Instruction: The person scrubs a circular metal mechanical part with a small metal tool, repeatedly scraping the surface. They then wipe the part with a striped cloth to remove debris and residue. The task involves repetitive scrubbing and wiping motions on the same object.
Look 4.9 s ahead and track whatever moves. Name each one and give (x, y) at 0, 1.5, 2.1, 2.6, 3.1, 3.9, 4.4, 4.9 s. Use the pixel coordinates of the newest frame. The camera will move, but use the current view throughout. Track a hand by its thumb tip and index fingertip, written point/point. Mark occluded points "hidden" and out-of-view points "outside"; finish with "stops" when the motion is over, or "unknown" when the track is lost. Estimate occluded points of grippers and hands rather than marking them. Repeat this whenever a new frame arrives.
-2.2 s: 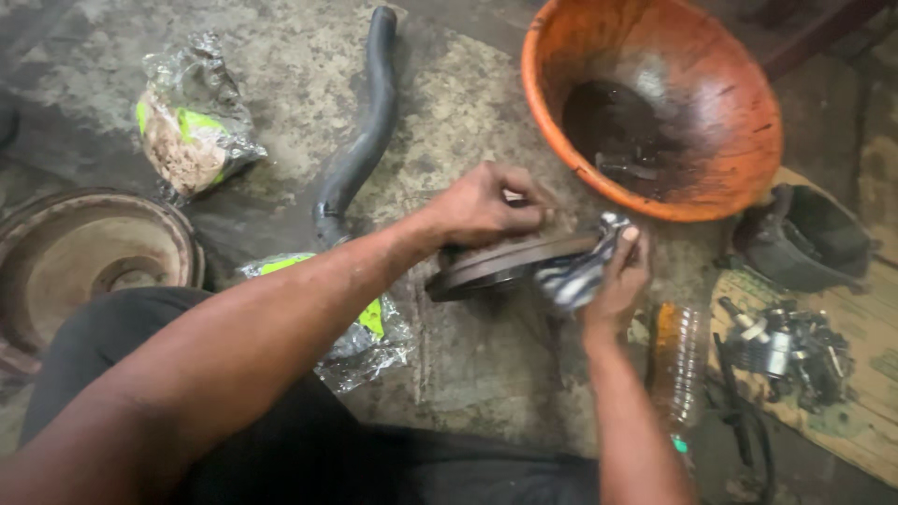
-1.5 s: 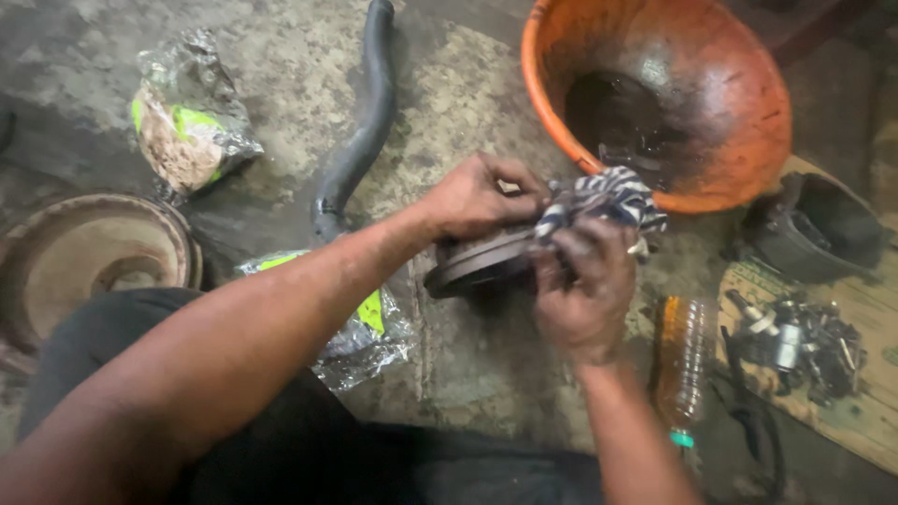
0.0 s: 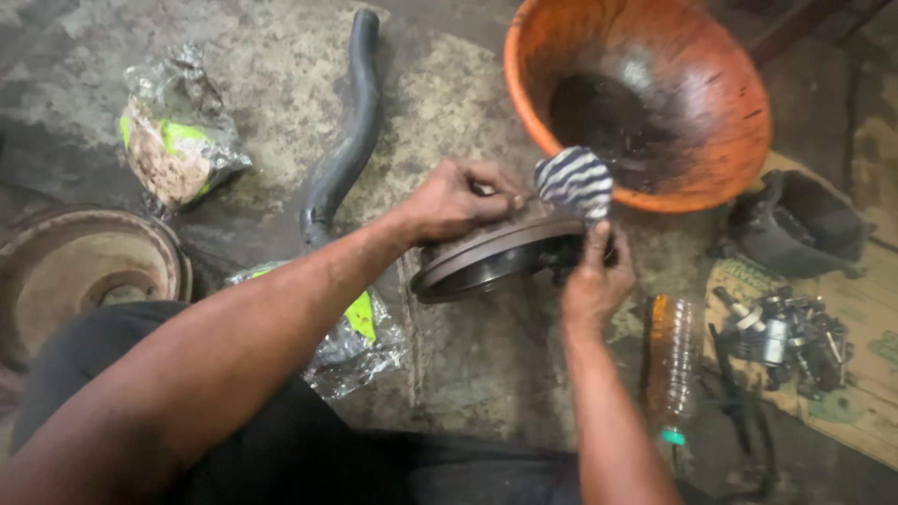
dark ribbed metal brake drum: (497, 248) (496, 223) (488, 243) (505, 229) (495, 230) (474, 240) (494, 223) (491, 213)
striped cloth: (574, 187) (503, 283) stops
small flat metal blade: hidden (604, 212) hidden hidden hidden hidden hidden (505, 340)
left hand: (511, 207)/(519, 206) (512, 197)/(528, 173) (531, 218)/(545, 193) (530, 203)/(538, 185) (523, 199)/(532, 185) (517, 202)/(533, 182) (510, 190)/(521, 176) (513, 184)/(520, 169)
right hand: (598, 221)/(590, 225) (616, 217)/(610, 206) (537, 234)/(529, 222) (569, 206)/(568, 200) (558, 211)/(555, 198) (506, 237)/(499, 230) (515, 274)/(505, 256) (636, 178)/(653, 171)

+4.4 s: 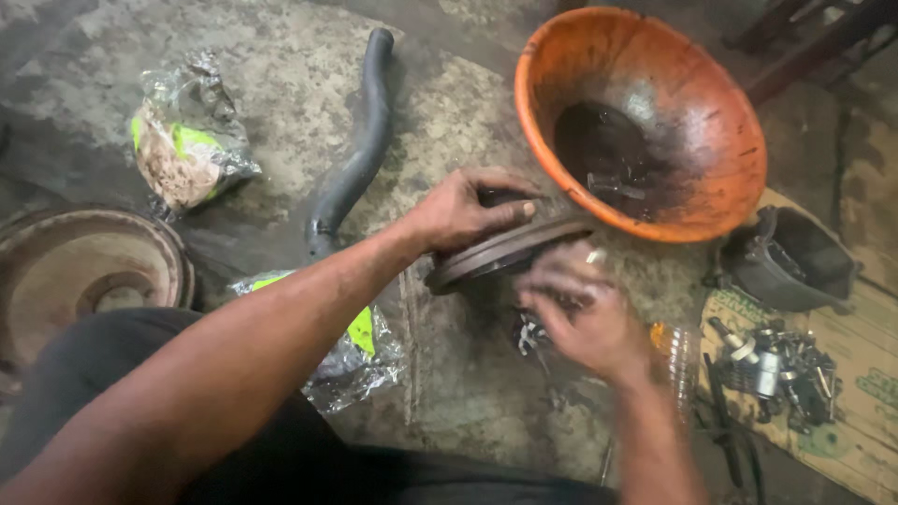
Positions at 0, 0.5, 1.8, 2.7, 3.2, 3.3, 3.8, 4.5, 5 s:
dark piece of sandpaper: hidden hidden (608, 315) (630, 289) (640, 235) (634, 233) (627, 227) (579, 231) (574, 235)
left hand: (525, 213)/(535, 199) (530, 208)/(535, 193) (537, 195)/(537, 180) (545, 207)/(542, 187) (540, 214)/(535, 193) (540, 214)/(542, 195) (544, 211)/(554, 198) (535, 207)/(538, 199) (530, 208)/(538, 195)
right hand: (529, 298)/(519, 279) (638, 200)/(655, 194) (593, 314)/(622, 285) (633, 284)/(636, 266) (658, 243)/(693, 220) (644, 245)/(673, 232) (625, 237)/(627, 211) (591, 260)/(572, 232) (572, 253)/(565, 241)

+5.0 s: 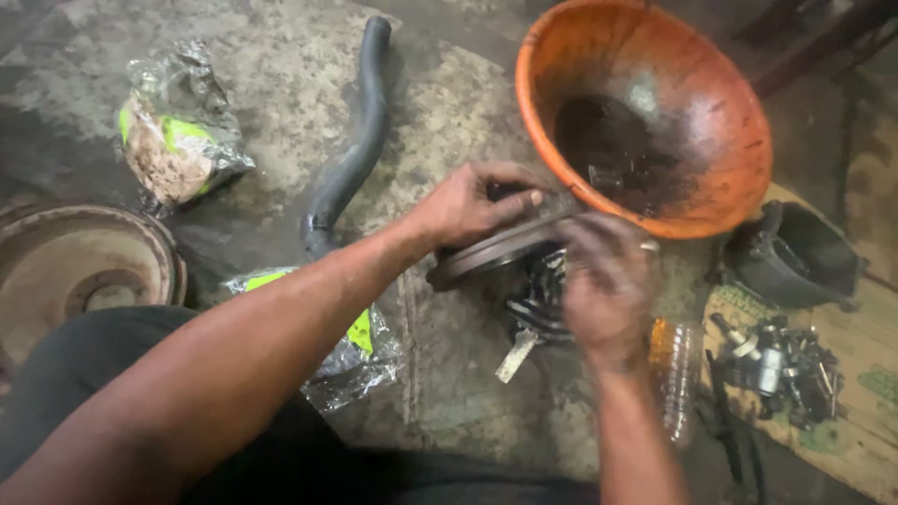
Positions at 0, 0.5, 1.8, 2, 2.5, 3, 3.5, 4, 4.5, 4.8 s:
dark piece of sandpaper: (575, 229) (609, 221) (602, 217) (601, 217) (585, 219) (597, 220) (610, 220) (589, 208) (574, 212) (572, 209)
right hand: (573, 247)/(567, 235) (607, 222)/(606, 199) (560, 253)/(555, 236) (600, 215)/(600, 198) (586, 235)/(582, 215) (580, 259)/(559, 229) (609, 217)/(606, 195) (589, 232)/(583, 215) (572, 238)/(566, 223) (570, 236)/(564, 223)

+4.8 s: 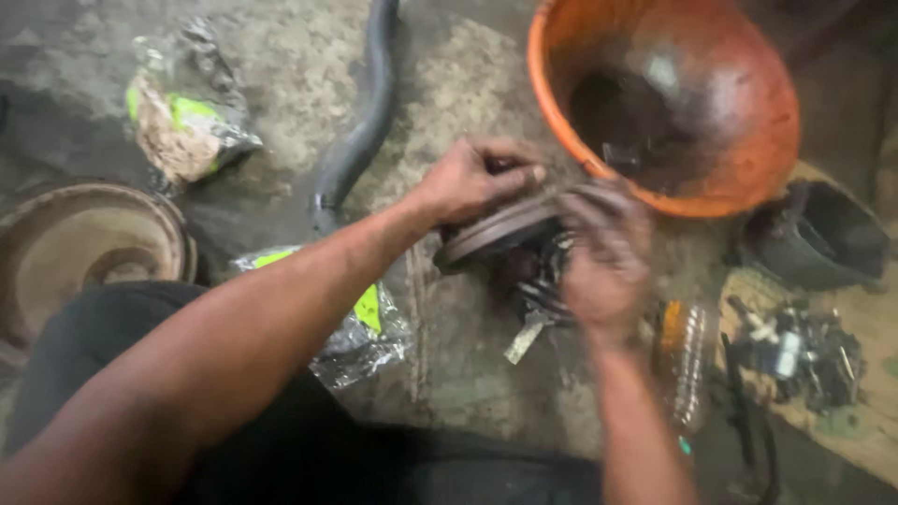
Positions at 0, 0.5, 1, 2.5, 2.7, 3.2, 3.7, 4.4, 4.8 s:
dark ribbed metal brake drum: (512, 220) (519, 229) (514, 222) (510, 227) (511, 231) (516, 228) (509, 227) (513, 235) (480, 258)
striped cloth: (543, 283) (543, 283) (543, 283) (543, 283) (543, 283) (543, 283) (543, 283) (617, 257) (497, 196)
dark piece of sandpaper: (578, 198) (617, 210) (594, 187) (609, 196) (603, 203) (613, 204) (599, 192) hidden hidden
left hand: (533, 177)/(540, 166) (539, 184)/(549, 171) (541, 171)/(545, 166) (530, 183)/(539, 174) (531, 188)/(540, 176) (531, 183)/(541, 170) (529, 179)/(539, 169) (529, 202)/(538, 182) (527, 199)/(538, 183)
right hand: (576, 225)/(570, 212) (615, 205)/(616, 190) (577, 237)/(555, 217) (576, 231)/(568, 213) (592, 224)/(590, 210) (610, 200)/(611, 187) (570, 231)/(566, 217) (630, 254)/(653, 239) (538, 269)/(530, 232)

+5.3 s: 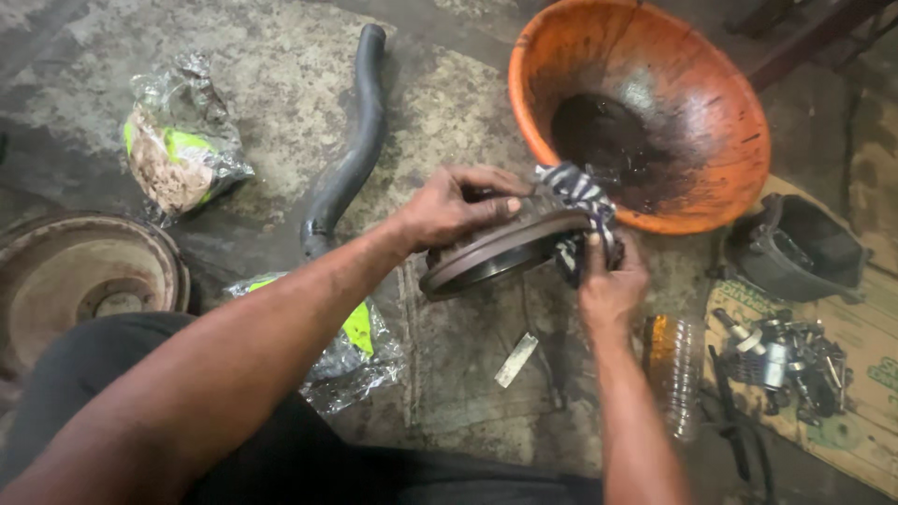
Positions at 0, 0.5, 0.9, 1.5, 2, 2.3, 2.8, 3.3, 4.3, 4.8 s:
dark ribbed metal brake drum: (502, 244) (503, 246) (500, 249) (495, 253) (507, 250) (463, 266) (495, 252) stops
striped cloth: (581, 210) (581, 201) (575, 211) (545, 207) (579, 207) (529, 225) (563, 214) (606, 210) (545, 290) (545, 290)
dark piece of sandpaper: hidden hidden hidden hidden hidden hidden hidden hidden (643, 303) (607, 265)
right hand: (593, 237)/(598, 230) (592, 237)/(598, 230) (561, 242)/(571, 243) (567, 243)/(575, 228) (599, 235)/(593, 238) (494, 268)/(520, 258) (556, 241)/(576, 219) (566, 239)/(576, 226) (637, 274)/(622, 244) (624, 247)/(609, 234)

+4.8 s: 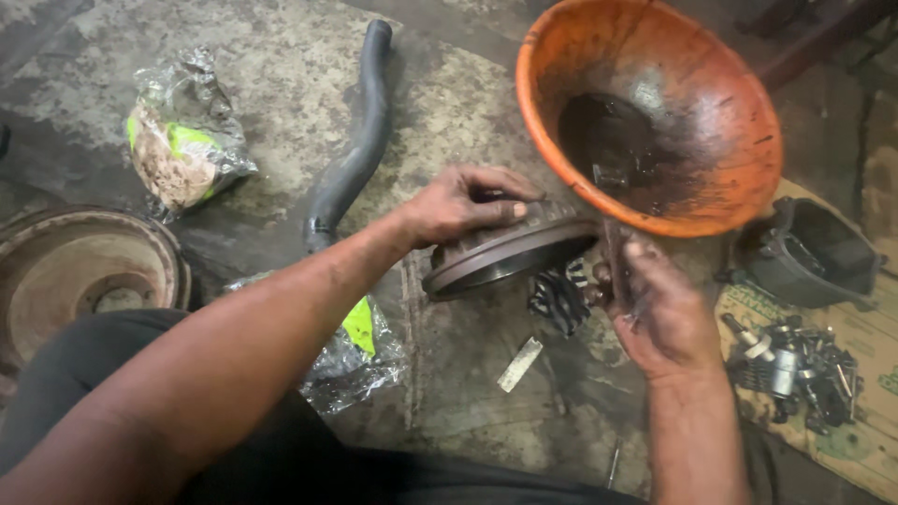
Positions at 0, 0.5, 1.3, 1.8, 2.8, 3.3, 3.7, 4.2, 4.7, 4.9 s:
dark piece of sandpaper: (616, 267) (590, 233) (611, 237) (594, 236) hidden hidden hidden (620, 238) (565, 235) hidden
right hand: (633, 249)/(618, 235) (570, 258)/(566, 240) (595, 225)/(603, 217) (569, 235)/(579, 230) (610, 216)/(608, 214) (614, 220)/(609, 213) (615, 228)/(621, 217) (598, 226)/(596, 227) (540, 246)/(547, 242) (610, 220)/(606, 216)

